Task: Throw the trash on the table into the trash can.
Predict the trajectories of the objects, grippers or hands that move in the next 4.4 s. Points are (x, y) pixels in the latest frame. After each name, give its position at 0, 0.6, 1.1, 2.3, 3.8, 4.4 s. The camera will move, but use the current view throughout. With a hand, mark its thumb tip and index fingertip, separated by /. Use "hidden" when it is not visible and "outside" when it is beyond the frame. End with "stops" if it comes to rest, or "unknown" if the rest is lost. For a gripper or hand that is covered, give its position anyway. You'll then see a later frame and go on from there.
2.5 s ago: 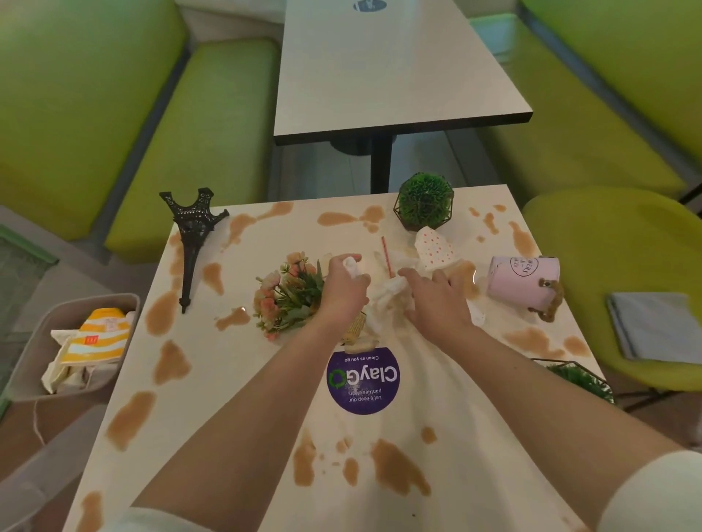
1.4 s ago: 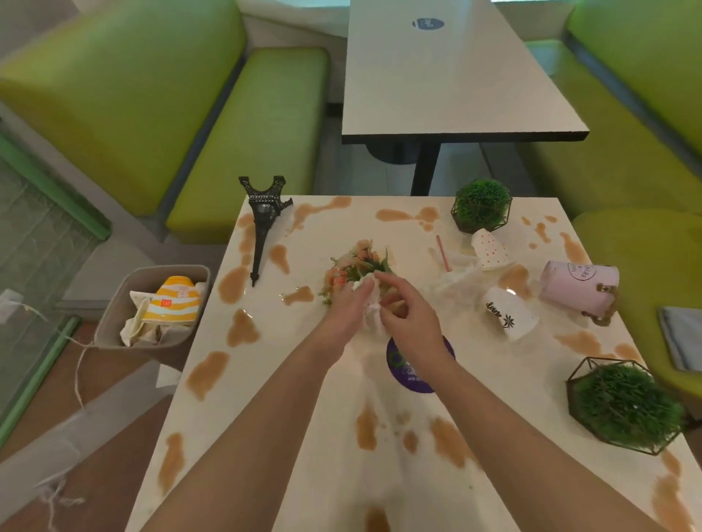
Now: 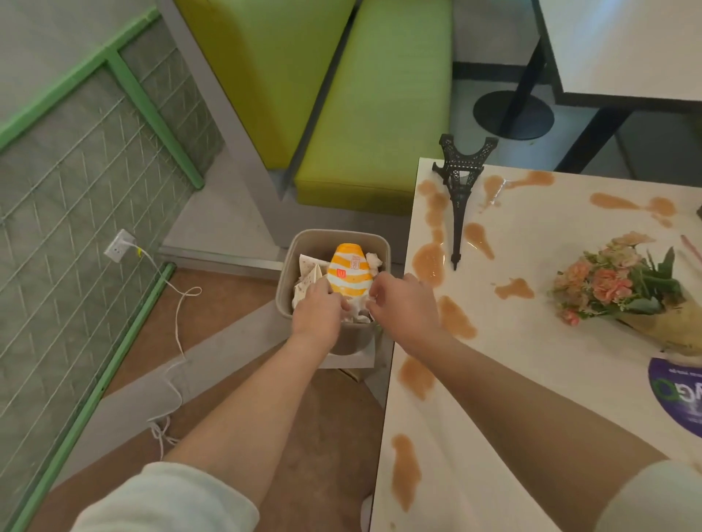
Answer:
large white paper napkin: outside outside outside outside (377, 276) (312, 276)
white paper cup with black lettering: outside outside outside outside (429, 279) (351, 267)
left hand: (343, 305)/(342, 301) (421, 279)/(415, 281) outside/(699, 317) outside (361, 251)/(366, 258) (303, 260)/(306, 272)
right hand: (370, 291)/(373, 286) (471, 291)/(469, 293) outside outside (461, 278)/(465, 278) (330, 261)/(336, 257)

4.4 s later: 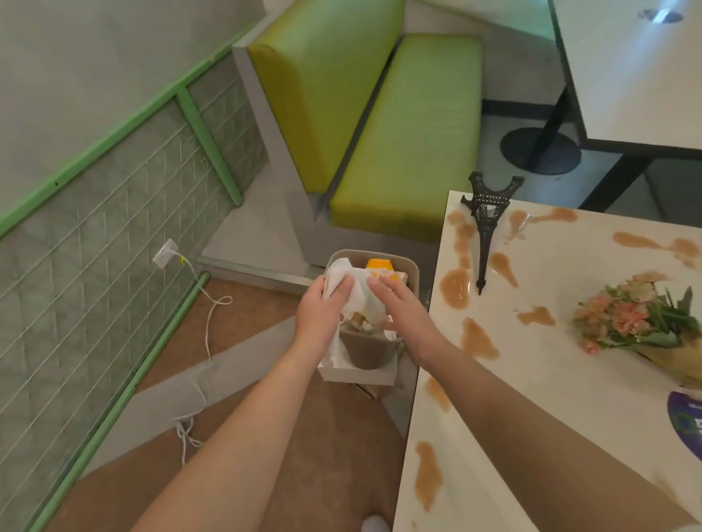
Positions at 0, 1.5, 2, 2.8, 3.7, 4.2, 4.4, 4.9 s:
large white paper napkin: (353, 291) (353, 301) (351, 307) (359, 310) stops
white paper cup with black lettering: (386, 285) (384, 291) (388, 303) (385, 298) stops
left hand: (348, 275)/(349, 287) (346, 305)/(341, 284) (346, 313)/(346, 309) (522, 308)/(521, 307) outside outside outside/(695, 326) outside
right hand: (371, 278)/(374, 276) (370, 311)/(364, 305) (374, 332)/(364, 316) (592, 316)/(574, 314) outside outside outside outside

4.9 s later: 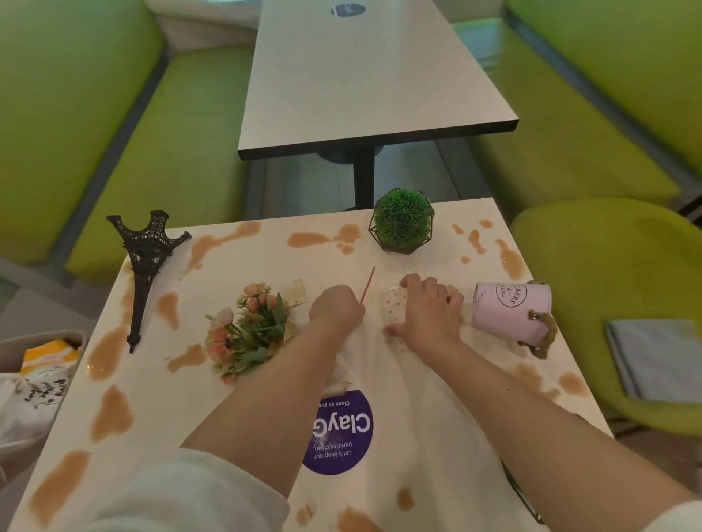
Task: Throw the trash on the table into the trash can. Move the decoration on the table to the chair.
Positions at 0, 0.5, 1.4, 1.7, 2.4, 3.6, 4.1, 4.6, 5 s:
polka-dot paper cup: (399, 306) (365, 301) (21, 403) (7, 404) outside outside stops
pink straw: (367, 286) (306, 258) outside outside outside hidden hidden hidden hidden
peach flower bouquet: (254, 332) (254, 332) (254, 332) (254, 332) (254, 332) (254, 332) (260, 342) (263, 326) (266, 306)
left hand: (354, 306)/(352, 316) (301, 287)/(303, 270) outside outside outside (167, 402)/(176, 402) (286, 360)/(279, 366) (306, 337)/(275, 348) (305, 345)/(267, 312)
right hand: (383, 325)/(405, 282) (361, 288)/(378, 274) outside/(21, 403) outside/(2, 399) outside (209, 372)/(206, 383) (314, 360)/(323, 337) (323, 373)/(317, 346) (317, 367)/(303, 335)

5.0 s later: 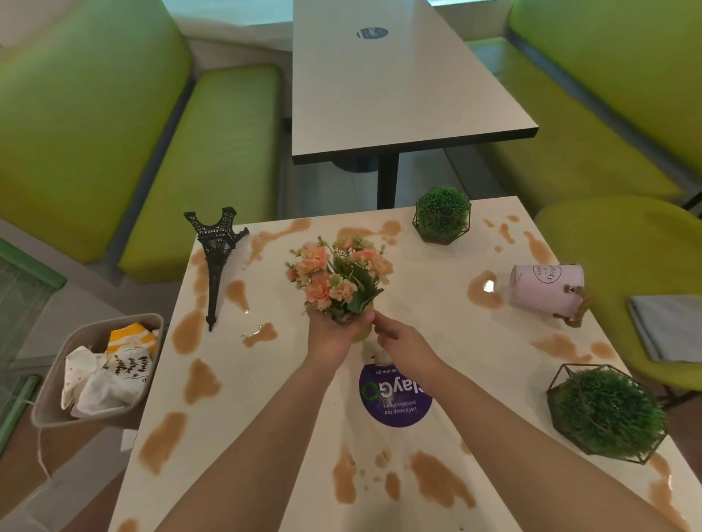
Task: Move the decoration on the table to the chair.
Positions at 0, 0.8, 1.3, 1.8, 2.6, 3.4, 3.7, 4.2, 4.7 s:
peach flower bouquet: (340, 283) (340, 289) (340, 289) (340, 289) (340, 289) (341, 290) (342, 286) (395, 223) (467, 283)
pink pot with rope handles: (547, 290) (547, 290) (543, 289) (549, 276) (455, 318) (444, 321) (440, 321) (440, 322) (455, 331)
left hand: (375, 315)/(335, 291) (375, 341)/(354, 350) (495, 308)/(490, 308) (500, 295)/(494, 294) (459, 336)/(438, 322) (379, 320)/(328, 312) (379, 314)/(339, 302) (436, 274)/(400, 251) (486, 330)/(452, 308)
right hand: (384, 336)/(368, 310) (454, 306)/(449, 299) (568, 284)/(589, 287) (566, 285)/(568, 292) (491, 329)/(501, 305) (474, 333)/(486, 314) (470, 332)/(471, 323) (472, 330)/(468, 324) (480, 326)/(469, 323)

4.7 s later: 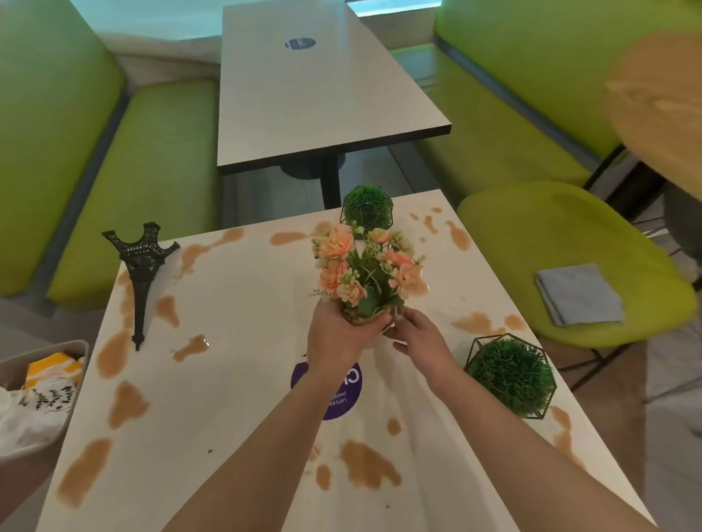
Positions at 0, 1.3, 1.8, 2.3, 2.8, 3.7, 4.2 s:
peach flower bouquet: (367, 272) (456, 318) (699, 253) outside (621, 171) (528, 157) (529, 156)
pink pot with rope handles: (378, 320) (433, 386) (634, 346) (701, 300) (605, 229) (526, 199) (525, 197)
left hand: (393, 315)/(366, 299) (458, 399)/(430, 337) outside/(630, 295) outside/(695, 253) (653, 227)/(613, 202) (549, 188)/(516, 174) (545, 183)/(501, 177)
right hand: (395, 313)/(388, 311) (470, 371)/(473, 347) outside/(692, 303) outside (637, 205)/(621, 200) (546, 179)/(540, 172) (547, 177)/(537, 176)

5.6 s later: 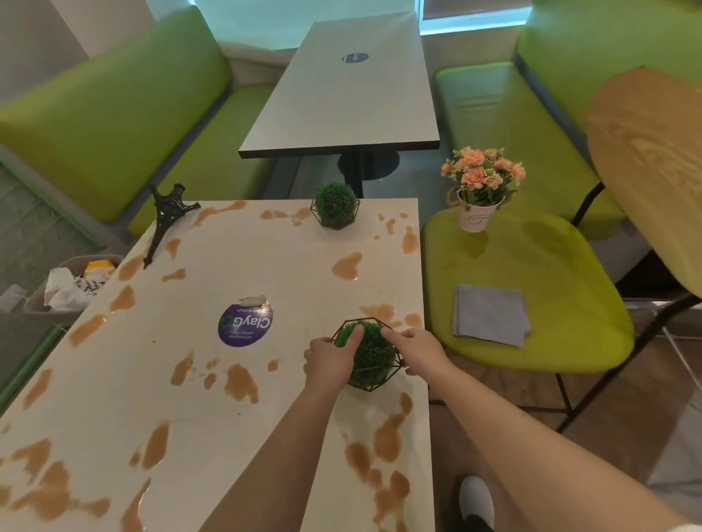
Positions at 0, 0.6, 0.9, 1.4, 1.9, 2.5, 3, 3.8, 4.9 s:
green plant ball in wire frame: (367, 353) (434, 291) (493, 255) (531, 221) (536, 207) (534, 217) stops
green plant ball in wire frame: (335, 205) (335, 205) (335, 205) (335, 205) (335, 205) (335, 205) (335, 205) (335, 205) (420, 229)
left hand: (358, 326)/(326, 341) (446, 285)/(409, 271) (505, 249)/(467, 234) (504, 245)/(483, 229) (483, 271)/(462, 242) (481, 269)/(462, 247) (431, 225)/(424, 223) (329, 198)/(312, 208) (419, 215)/(401, 221)
right hand: (381, 327)/(393, 347) (461, 275)/(464, 281) (522, 242)/(523, 250) (563, 215)/(562, 221) (567, 199)/(566, 204) (566, 216)/(566, 220) (476, 218)/(476, 222) (361, 192)/(362, 194) (438, 222)/(445, 217)

